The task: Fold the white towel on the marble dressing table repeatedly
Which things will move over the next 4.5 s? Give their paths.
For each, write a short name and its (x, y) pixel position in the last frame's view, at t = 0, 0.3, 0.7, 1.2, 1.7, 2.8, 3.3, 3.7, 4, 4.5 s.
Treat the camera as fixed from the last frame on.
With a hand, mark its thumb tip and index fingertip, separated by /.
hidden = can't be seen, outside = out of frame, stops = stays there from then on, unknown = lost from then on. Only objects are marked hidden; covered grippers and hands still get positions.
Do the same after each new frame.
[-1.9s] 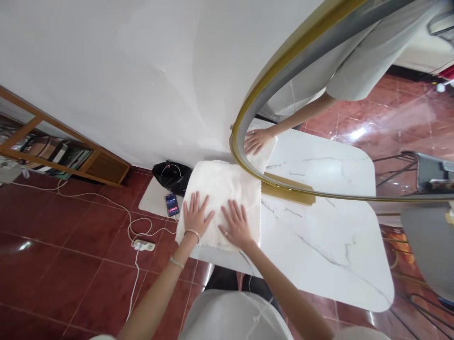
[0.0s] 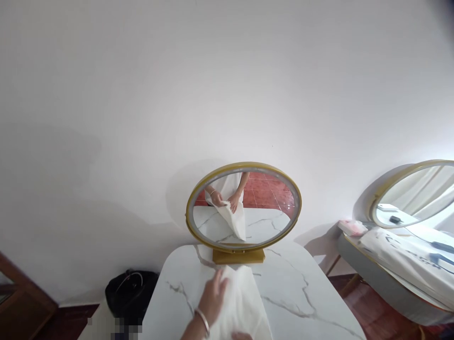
white towel with scalloped edges: (238, 307) (241, 273) (236, 196) (247, 198) (251, 195) (247, 197) (226, 218) (233, 213) (233, 215) (228, 236)
left hand: (223, 279)/(224, 271) (235, 246)/(237, 248) (219, 156)/(224, 152) (252, 170)/(253, 160) (261, 167)/(260, 163) (260, 170)/(263, 163) (201, 211)/(194, 199) (211, 212)/(211, 199) (209, 214)/(211, 201) (211, 237)/(216, 227)

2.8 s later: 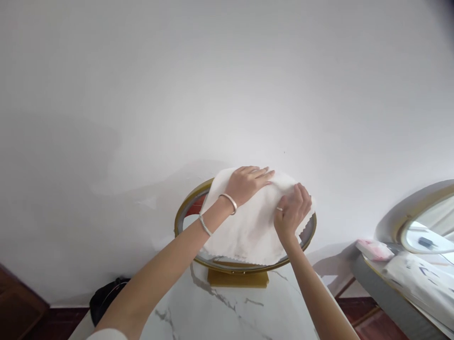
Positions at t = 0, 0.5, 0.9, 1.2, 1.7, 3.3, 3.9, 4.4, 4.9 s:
white towel with scalloped edges: (252, 217) (224, 240) (233, 230) (233, 235) (226, 257) (239, 222) (237, 261) (262, 213) (256, 265)
left hand: (270, 183)/(274, 174) (195, 226)/(187, 212) (207, 226)/(208, 211) (205, 228)/(207, 214) (207, 254)/(214, 242) (240, 239)/(228, 222) (232, 270)/(225, 286) (259, 230)/(242, 209) (257, 282)/(243, 270)
right hand: (286, 199)/(295, 184) (211, 231)/(197, 233) unknown

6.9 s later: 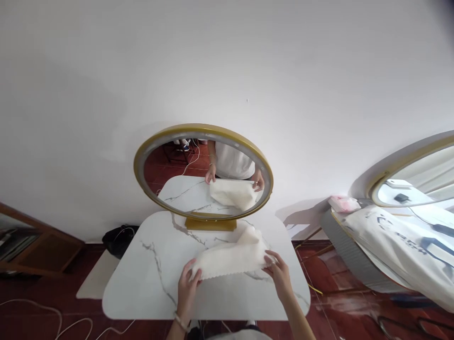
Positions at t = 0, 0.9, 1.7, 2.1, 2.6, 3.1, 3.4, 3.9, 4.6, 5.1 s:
white towel with scalloped edges: (231, 257) (241, 249) (270, 293) (266, 274) (259, 271) (258, 250) (262, 267) (256, 239) (264, 240) (265, 257)
left hand: (201, 269)/(195, 261) (197, 225)/(198, 219) (230, 242)/(229, 243) (232, 231)/(234, 227) (249, 235)/(242, 223) (249, 223)/(247, 216) (251, 244)/(249, 230) (250, 222)/(249, 217) (260, 245)/(256, 230) (260, 268)/(257, 250)
right hand: (266, 258)/(266, 253) (300, 235)/(298, 236) (297, 246)/(300, 250) (284, 228)/(284, 227) (261, 237)/(265, 226) (258, 223)/(262, 214) unknown

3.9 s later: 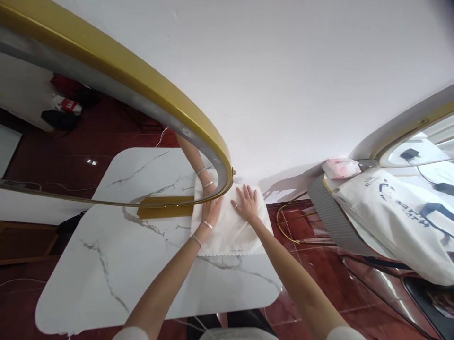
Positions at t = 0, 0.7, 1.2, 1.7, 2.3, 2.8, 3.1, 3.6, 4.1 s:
white towel with scalloped edges: (229, 219) (237, 220) (236, 242) (233, 257) (186, 261) (161, 258) (178, 255) (138, 256) (157, 258)
left hand: (222, 201)/(222, 194) (232, 227)/(228, 211) (229, 253)/(226, 235) (216, 229)/(214, 214) (177, 234)/(175, 217) (152, 230)/(159, 216) (176, 233)/(178, 216) (136, 233)/(139, 217) (155, 236)/(157, 219)
right hand: (233, 200)/(237, 188) (243, 223)/(246, 206) (248, 254)/(253, 237) (244, 260)/(250, 242) (189, 280)/(193, 255) (163, 273)/(165, 251) (182, 271)/(186, 250) (141, 269)/(145, 246) (160, 270)/(163, 251)

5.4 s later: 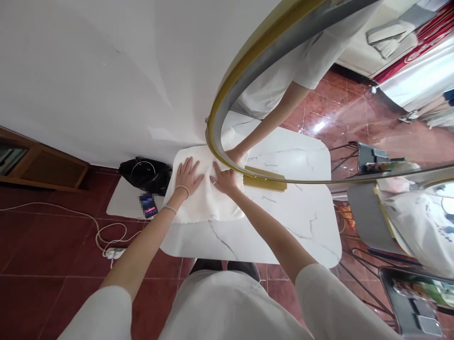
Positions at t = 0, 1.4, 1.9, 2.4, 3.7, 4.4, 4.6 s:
white towel with scalloped edges: (206, 186) (278, 226) (275, 226) (270, 239) (422, 136) (446, 118) outside
left hand: (202, 175)/(199, 162) (277, 221)/(273, 205) (268, 221)/(266, 206) (264, 216)/(270, 209) outside outside unknown
right hand: (211, 177)/(215, 162) (286, 232)/(282, 220) (283, 232)/(280, 219) (270, 239)/(270, 226) outside outside outside

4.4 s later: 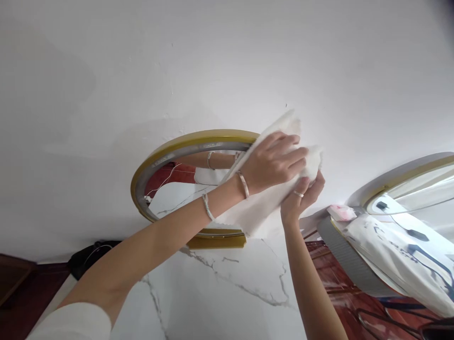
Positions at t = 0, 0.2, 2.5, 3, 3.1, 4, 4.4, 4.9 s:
white towel with scalloped edges: (266, 184) (247, 169) (243, 170) (235, 238) (235, 238) (282, 272) (276, 272) (306, 318)
left hand: (293, 161)/(299, 163) (244, 147)/(251, 145) (225, 185)/(217, 183) (222, 246)/(220, 236) (223, 247)/(221, 238) (264, 293)/(276, 285) (259, 280)/(254, 270) (257, 271)/(248, 281)
right hand: (308, 178)/(313, 165) (274, 155)/(282, 138) unknown

